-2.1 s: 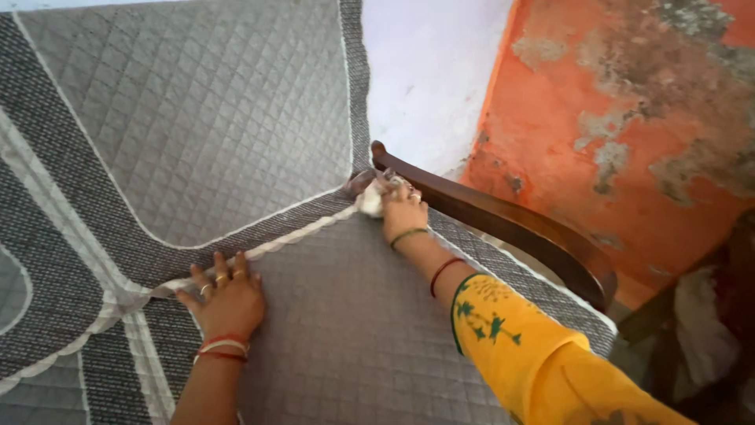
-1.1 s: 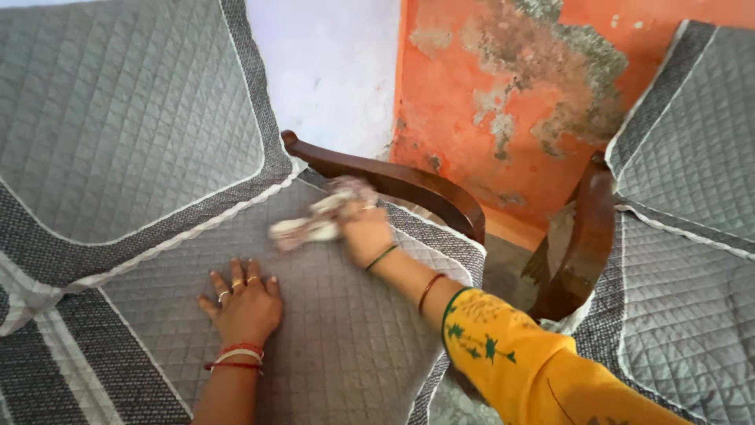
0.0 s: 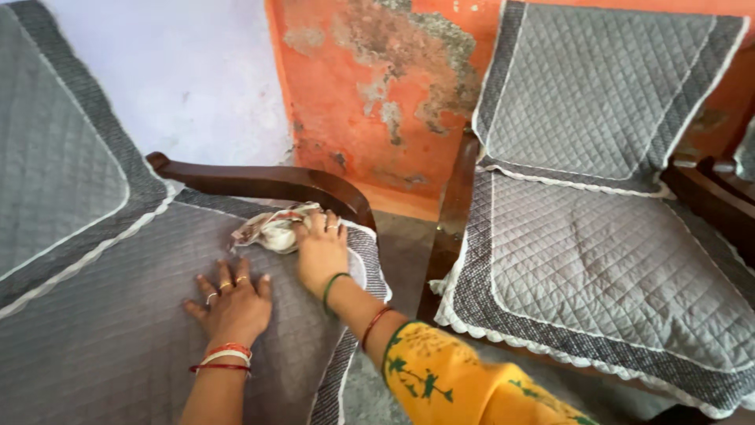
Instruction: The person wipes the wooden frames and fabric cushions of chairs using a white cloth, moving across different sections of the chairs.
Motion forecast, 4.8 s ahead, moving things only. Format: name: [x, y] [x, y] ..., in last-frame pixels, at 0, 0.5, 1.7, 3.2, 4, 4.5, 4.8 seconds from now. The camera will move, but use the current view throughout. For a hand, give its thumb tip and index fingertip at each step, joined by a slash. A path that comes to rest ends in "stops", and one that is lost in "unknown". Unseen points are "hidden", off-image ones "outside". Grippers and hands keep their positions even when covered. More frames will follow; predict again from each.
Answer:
white cloth with maroon stripes: [276, 230] [269, 230] [277, 180] [441, 170] [426, 161] stops
left hand: [264, 279]/[241, 259] [284, 257]/[270, 245] [259, 196]/[255, 176] [416, 187]/[418, 177] [423, 188]/[413, 167] [433, 203]/[414, 169] [435, 204]/[416, 176]
right hand: [303, 244]/[296, 218] [287, 255]/[284, 232] [269, 206]/[267, 190] [421, 201]/[416, 184] [422, 172]/[436, 161] [422, 165]/[424, 156] [422, 165]/[426, 164]

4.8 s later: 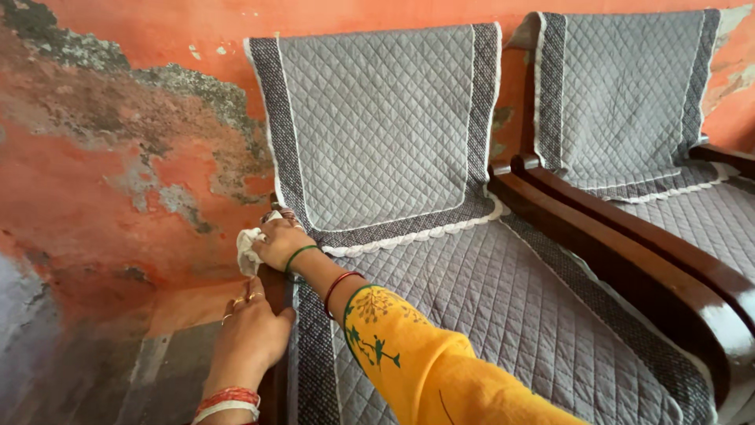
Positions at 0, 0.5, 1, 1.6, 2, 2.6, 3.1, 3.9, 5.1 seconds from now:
white cloth with maroon stripes: [257, 240] [259, 252] [269, 253] [281, 241] [273, 250] [258, 262] [268, 262] [273, 250] [252, 342]
left hand: [290, 310]/[250, 278] [276, 268]/[219, 264] [272, 258]/[237, 250] [268, 255]/[266, 256] [251, 260]/[249, 249] [249, 285]/[233, 289] [257, 280]/[250, 286] [262, 281]/[246, 270] [227, 287]/[216, 262]
right hand: [255, 246]/[261, 239] [252, 275]/[254, 269] [258, 294]/[248, 269] [263, 285]/[258, 261] [259, 294]/[257, 257] [259, 279]/[282, 252] [270, 278]/[284, 257] [276, 262]/[297, 250] outside/[219, 380]

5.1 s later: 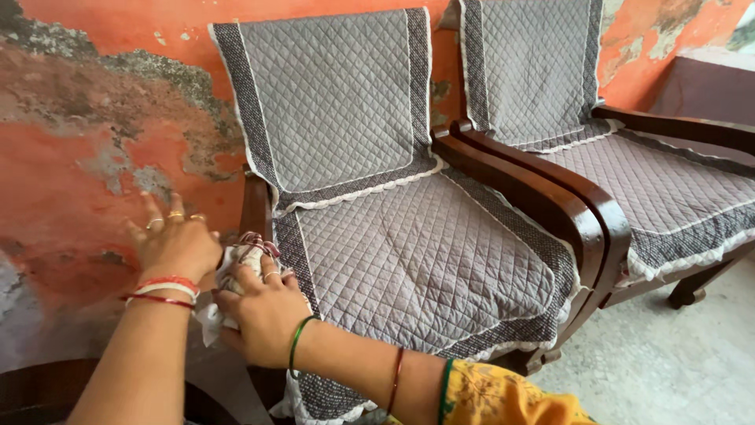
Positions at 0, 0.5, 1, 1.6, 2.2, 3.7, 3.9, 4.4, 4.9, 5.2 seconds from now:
white cloth with maroon stripes: [244, 267] [254, 231] [261, 213] [253, 220] [253, 229] [374, 219] [383, 216] [373, 239] [380, 234] [433, 211]
left hand: [214, 235]/[201, 217] [233, 219]/[219, 223] [240, 211]/[230, 216] [256, 219]/[237, 214] [273, 238]/[251, 222] [347, 272]/[321, 252] [316, 279]/[295, 265] [369, 258]/[340, 240] [365, 268]/[344, 247] [364, 271]/[340, 252]
right hand: [226, 339]/[219, 297] [223, 277]/[230, 239] [237, 248]/[240, 225] [251, 230]/[260, 219] [261, 248]/[267, 235] [398, 223]/[400, 212] [402, 218]/[404, 211] [391, 272]/[379, 228] [394, 259]/[387, 240] [452, 228]/[450, 212]

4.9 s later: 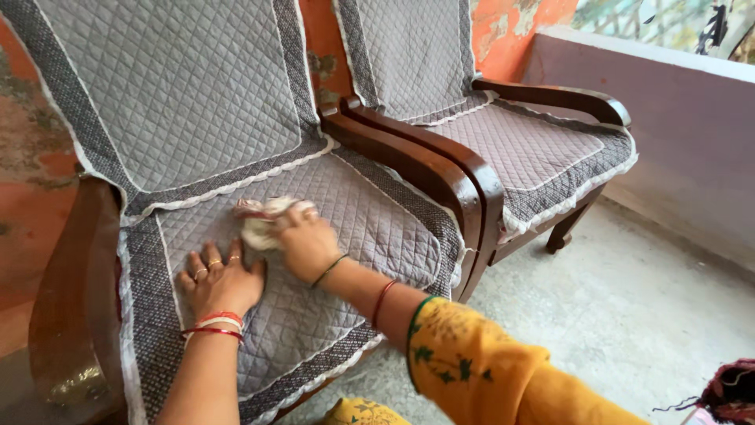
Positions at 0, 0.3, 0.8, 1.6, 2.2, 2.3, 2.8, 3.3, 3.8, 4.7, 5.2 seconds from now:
white cloth with maroon stripes: [269, 221] [326, 190] [291, 207] [335, 205] [299, 209] [322, 202] [349, 191] [304, 186] [360, 137] [361, 134] [388, 148]
left hand: [257, 260]/[232, 240] [256, 263]/[228, 247] [289, 224]/[272, 209] [310, 244]/[278, 221] [310, 243]/[281, 221] [310, 245]/[281, 221] [312, 248]/[284, 226] [280, 221]/[270, 214] [336, 149]/[335, 141] [339, 158]/[346, 151] [373, 161]/[377, 158]
right hand: [288, 246]/[279, 227] [348, 206]/[345, 190] [295, 254]/[295, 233] [360, 232]/[360, 202] [321, 248]/[314, 223] [345, 234]/[338, 210] [359, 222]/[362, 203] [317, 211]/[318, 200] [350, 165]/[354, 134] [350, 154]/[361, 143] [379, 165]/[401, 155]

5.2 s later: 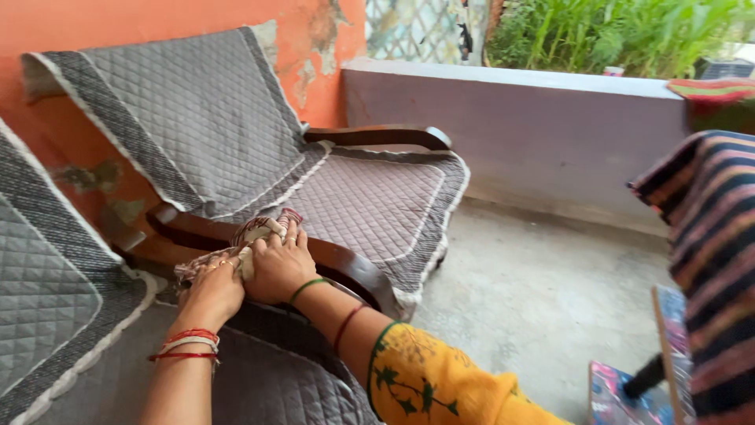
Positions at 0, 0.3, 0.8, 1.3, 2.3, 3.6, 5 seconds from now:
white cloth with maroon stripes: [245, 246] [290, 228] [268, 252] [219, 240] [268, 249] [386, 321] [347, 275]
left hand: [232, 267]/[236, 257] [274, 215]/[290, 230] [261, 251]/[249, 240] [231, 250]/[207, 236] [262, 256]/[248, 245] [345, 279]/[313, 254] [336, 270]/[307, 254]
right hand: [242, 273]/[265, 246] [281, 226]/[295, 217] [269, 252]/[265, 236] [220, 248]/[205, 237] [266, 254]/[276, 235] [379, 325]/[388, 311] [346, 311]/[353, 285]

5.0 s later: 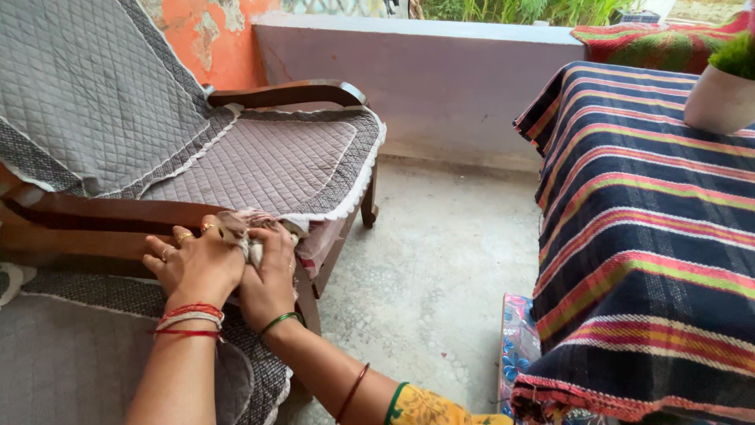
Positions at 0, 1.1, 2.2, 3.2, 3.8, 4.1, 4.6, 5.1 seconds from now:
white cloth with maroon stripes: [250, 233] [228, 228] [193, 199] [163, 186] [101, 198] [146, 240] [116, 237] [64, 228]
left hand: [237, 228]/[208, 215] [169, 222]/[154, 207] [166, 205]/[157, 207] [157, 221]/[142, 197] [105, 199]/[84, 214] [176, 238]/[137, 223] [147, 230]/[128, 230] [108, 223]/[77, 224]
right hand: [251, 267]/[258, 241] [219, 269]/[209, 239] [162, 229]/[168, 209] [154, 175]/[158, 170] [94, 178]/[125, 200] [123, 183]/[157, 183] [151, 219]/[143, 203] [141, 216]/[142, 191]

